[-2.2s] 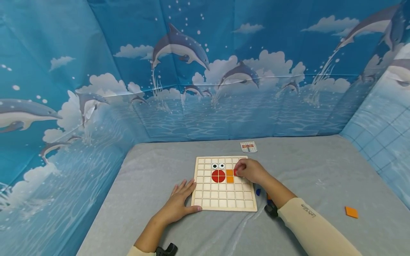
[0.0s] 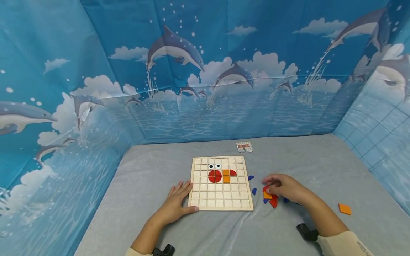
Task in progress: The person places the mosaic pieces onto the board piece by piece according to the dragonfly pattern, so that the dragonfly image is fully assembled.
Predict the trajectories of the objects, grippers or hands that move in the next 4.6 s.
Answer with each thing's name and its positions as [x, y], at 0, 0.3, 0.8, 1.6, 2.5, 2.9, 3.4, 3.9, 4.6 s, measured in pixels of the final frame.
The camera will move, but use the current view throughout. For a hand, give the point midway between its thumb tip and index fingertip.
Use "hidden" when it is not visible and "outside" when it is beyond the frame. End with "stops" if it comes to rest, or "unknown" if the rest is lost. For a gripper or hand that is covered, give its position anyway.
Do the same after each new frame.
red quarter-circle piece: [266, 188] [267, 189] [268, 189] [254, 177] [235, 178] stops
right hand: [271, 187] [271, 190] [273, 191] [261, 178] [243, 177] [241, 177] [242, 179] [243, 174] [269, 172]

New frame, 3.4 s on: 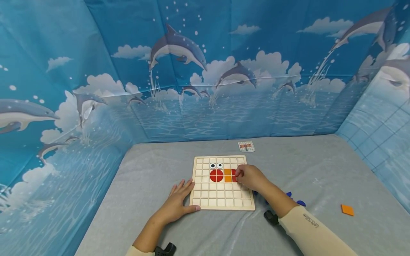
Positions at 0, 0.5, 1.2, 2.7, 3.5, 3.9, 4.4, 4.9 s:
orange square piece: [269, 196] [269, 196] [269, 196] [270, 195] [238, 182] [222, 180] [209, 181] [206, 179]
right hand: [243, 178] [245, 174] [271, 172] [276, 197] [245, 184] [229, 182] [216, 183] [212, 181]

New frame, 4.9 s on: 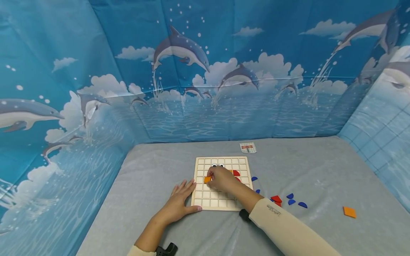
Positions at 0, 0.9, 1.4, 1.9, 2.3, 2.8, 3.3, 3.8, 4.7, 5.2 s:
orange square piece: [349, 212] [349, 212] [349, 212] [349, 212] hidden hidden hidden [349, 210] [334, 200] [294, 183]
right hand: [214, 182] [215, 178] [236, 170] [272, 175] [301, 185] [328, 194] [344, 204] [349, 212] [336, 200] [298, 184]

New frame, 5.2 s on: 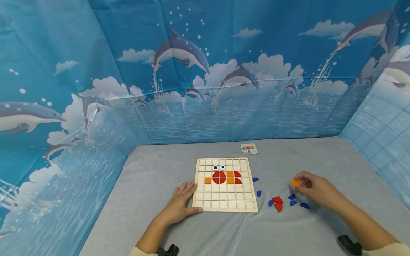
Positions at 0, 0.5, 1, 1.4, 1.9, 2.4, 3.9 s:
orange square piece: [295, 183] [261, 173] [234, 170] [219, 170] [209, 173] stops
right hand: [299, 185] [265, 174] [239, 171] [227, 172] [215, 174] [214, 174] [256, 166]

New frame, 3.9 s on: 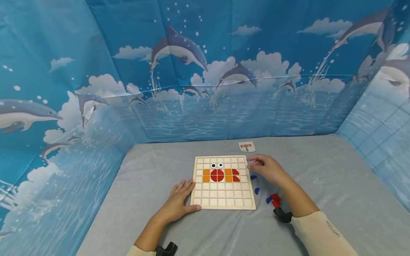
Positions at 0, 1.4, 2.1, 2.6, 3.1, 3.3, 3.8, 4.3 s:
red quarter-circle piece: [275, 197] [275, 195] [268, 182] [245, 176] [223, 171] [215, 171] [203, 170] [200, 172]
right hand: [254, 163] [281, 196] [270, 182] [250, 177] [229, 172] [222, 171] [209, 169] [208, 170]

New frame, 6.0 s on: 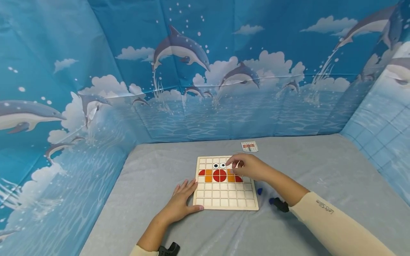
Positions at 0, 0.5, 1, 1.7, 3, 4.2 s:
red quarter-circle piece: [279, 205] [279, 205] [279, 205] [280, 204] [251, 184] [209, 174]
right hand: [235, 169] [266, 183] [282, 202] [285, 207] [255, 186] [214, 174]

